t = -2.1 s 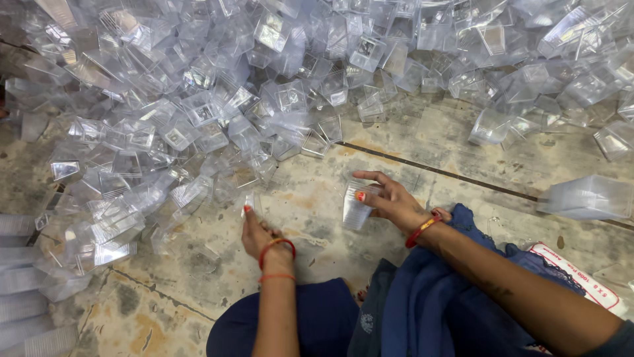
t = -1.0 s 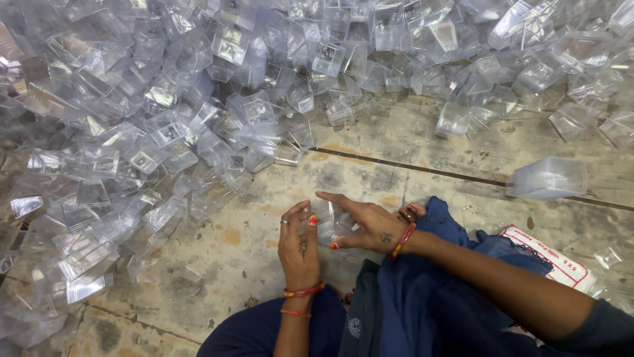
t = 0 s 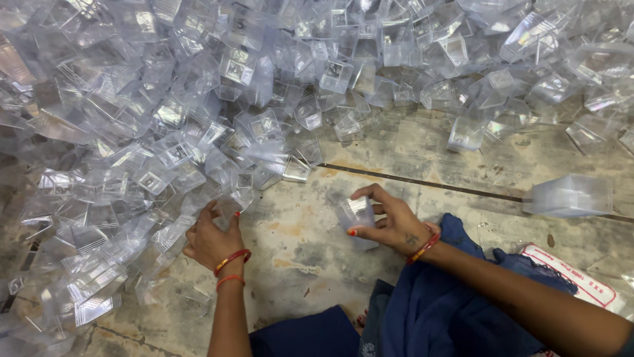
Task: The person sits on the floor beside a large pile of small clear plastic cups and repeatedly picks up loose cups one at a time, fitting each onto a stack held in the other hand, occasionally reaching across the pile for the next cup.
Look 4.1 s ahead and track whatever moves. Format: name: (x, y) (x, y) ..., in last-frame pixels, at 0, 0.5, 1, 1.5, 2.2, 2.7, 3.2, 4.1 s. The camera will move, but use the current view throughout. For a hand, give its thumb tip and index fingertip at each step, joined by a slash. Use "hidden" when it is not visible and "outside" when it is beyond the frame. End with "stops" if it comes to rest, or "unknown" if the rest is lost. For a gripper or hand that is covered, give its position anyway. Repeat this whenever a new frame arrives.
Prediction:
tall stack of clear plastic cups: (360, 219) (354, 239) (370, 217) (360, 204) (297, 261) (276, 249) (270, 239) (337, 259)
clear plastic cup: (228, 209) (329, 234) hidden hidden hidden hidden hidden hidden
left hand: (238, 219)/(214, 204) (335, 248)/(336, 238) (312, 220)/(290, 191) (321, 242)/(306, 223) (275, 249)/(278, 225) (251, 220)/(256, 212) (257, 215)/(259, 212) (347, 251)/(327, 215)
right hand: (354, 232)/(353, 198) (347, 266)/(334, 210) (368, 224)/(371, 203) (354, 210)/(365, 193) (312, 221)/(298, 215) (446, 205)/(461, 195) (594, 210)/(610, 159) (352, 215)/(348, 213)

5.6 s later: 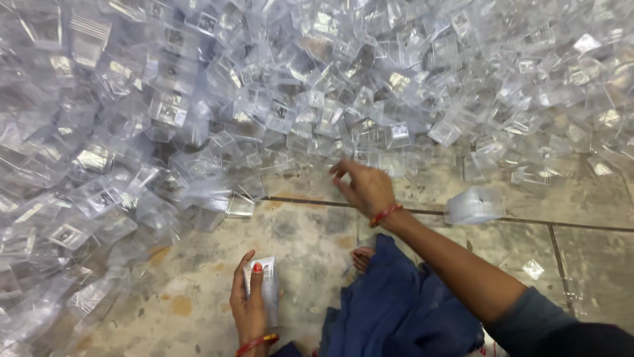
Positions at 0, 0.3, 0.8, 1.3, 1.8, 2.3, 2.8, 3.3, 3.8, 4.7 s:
tall stack of clear plastic cups: (263, 289) (278, 290) (278, 290) (268, 295) (258, 296) (269, 285) (265, 289) (261, 286) (274, 284) (272, 289)
clear plastic cup: (241, 206) (241, 206) (241, 206) (241, 206) (241, 206) (241, 206) (262, 241) hidden hidden hidden
clear plastic cup: (252, 187) (252, 187) (252, 187) (252, 187) (245, 184) (266, 248) hidden hidden hidden hidden
clear plastic cup: (332, 171) (329, 165) (280, 252) hidden hidden hidden hidden hidden hidden hidden
clear plastic cup: hidden hidden hidden hidden hidden (323, 176) (323, 176) (323, 177) (278, 241) hidden
left hand: (258, 269)/(254, 255) (278, 271)/(268, 251) (278, 272)/(270, 248) (264, 275)/(259, 256) (250, 278)/(243, 260) (263, 267)/(251, 246) (261, 270)/(243, 249) (257, 269)/(242, 251) (274, 272)/(258, 250) (245, 295)/(265, 267)
right hand: (334, 181)/(334, 171) (325, 170)/(327, 161) (283, 255)/(278, 247) (272, 187)/(274, 177) (250, 193)/(248, 176) (263, 243)/(270, 254) (266, 238)/(266, 238) (320, 176)/(324, 171) (286, 235)/(291, 242) (278, 263)/(264, 230)

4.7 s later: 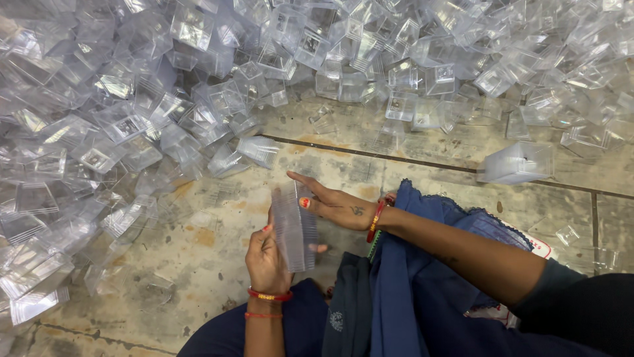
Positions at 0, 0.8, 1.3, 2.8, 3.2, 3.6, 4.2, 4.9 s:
tall stack of clear plastic cups: (294, 228) (329, 221) (327, 231) (299, 147) stops
stack of clear plastic cups: (226, 160) (226, 160) (226, 160) (222, 157) (237, 234) (257, 229) (265, 230) (287, 242)
short stack of clear plastic cups: (258, 151) (258, 151) (258, 151) (258, 151) (249, 150) (256, 186) (274, 210) hidden
left hand: (266, 232)/(287, 208) (358, 259)/(274, 204) (361, 266)/(276, 210) (241, 180)/(236, 155) (248, 231)/(230, 216) (274, 232)/(239, 208) (284, 236)/(251, 205) (311, 249)/(269, 197)
right hand: (302, 204)/(289, 171) (332, 199)/(307, 214) (328, 206)/(303, 212) (270, 207)/(265, 169) (253, 170)/(241, 152) (276, 210)/(250, 191) (285, 222)/(268, 198) (313, 249)/(274, 212)

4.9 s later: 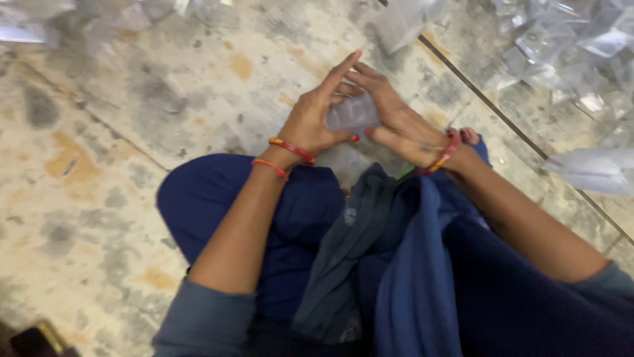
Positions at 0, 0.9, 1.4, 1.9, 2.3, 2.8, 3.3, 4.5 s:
stack of clear plastic cups: (352, 113) (365, 122) (346, 110) (353, 102) (361, 99) (359, 101) (363, 102) (403, 94)
left hand: (357, 139)/(358, 48) (358, 136)/(348, 57) (338, 127)/(341, 78) (337, 132)/(346, 82) (341, 132)/(349, 80) (340, 133)/(350, 81) (351, 105)/(345, 63) (360, 108)/(366, 67)
right hand: (371, 137)/(352, 71) (374, 139)/(357, 91) (541, 139)/(558, 106) (454, 129)/(448, 130) (453, 131)/(449, 133) (446, 127)/(439, 128) (465, 107)/(473, 58) (378, 134)/(396, 61)

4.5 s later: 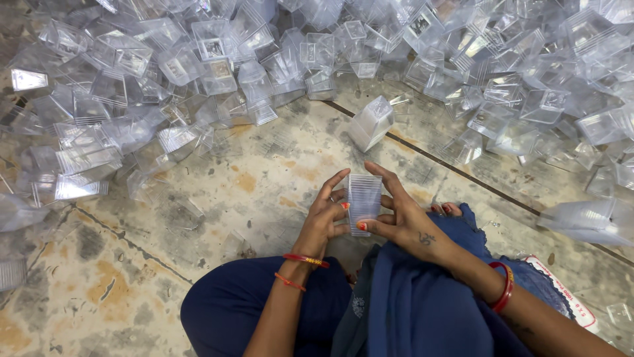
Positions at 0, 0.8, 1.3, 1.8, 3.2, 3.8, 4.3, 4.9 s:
stack of clear plastic cups: (365, 203) (364, 203) (363, 204) (362, 205) (358, 207) (329, 212) (343, 221) (364, 226)
clear plastic cup: hidden hidden hidden hidden hidden (491, 134) (458, 140) (382, 194)
left hand: (344, 206)/(346, 170) (344, 203)/(348, 169) (345, 198)/(348, 171) (344, 193)/(348, 173) (337, 188)/(345, 180) (312, 182)/(335, 181) (336, 181)/(350, 186) (375, 209)/(376, 203)
right hand: (364, 225)/(366, 165) (363, 227)/(365, 165) (362, 228)/(365, 168) (360, 230)/(365, 168) (358, 236)/(362, 175) (486, 137)/(485, 126) (473, 137)/(467, 134) (388, 202)/(372, 188)

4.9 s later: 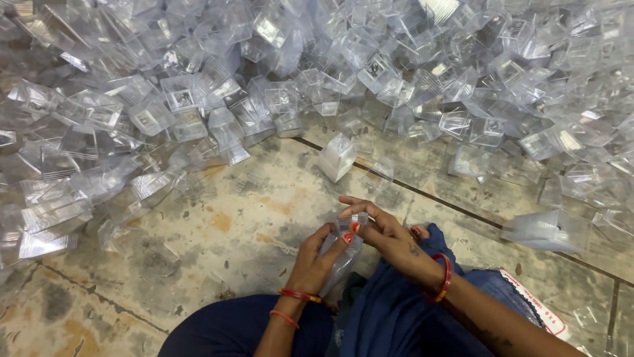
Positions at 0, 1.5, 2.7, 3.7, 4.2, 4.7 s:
stack of clear plastic cups: (339, 256) (341, 253) (345, 253) (343, 245) (342, 241) (346, 238)
clear plastic cup: hidden hidden hidden (411, 141) (380, 182) (364, 199)
left hand: (347, 238)/(349, 232) (348, 238)/(347, 232) (355, 247)/(347, 208) (350, 228)/(344, 202) stops
right hand: (357, 231)/(341, 219) (369, 213)/(345, 222) (355, 229)/(349, 222) (419, 151)/(415, 147) (398, 174)/(388, 168) (384, 194)/(371, 186)

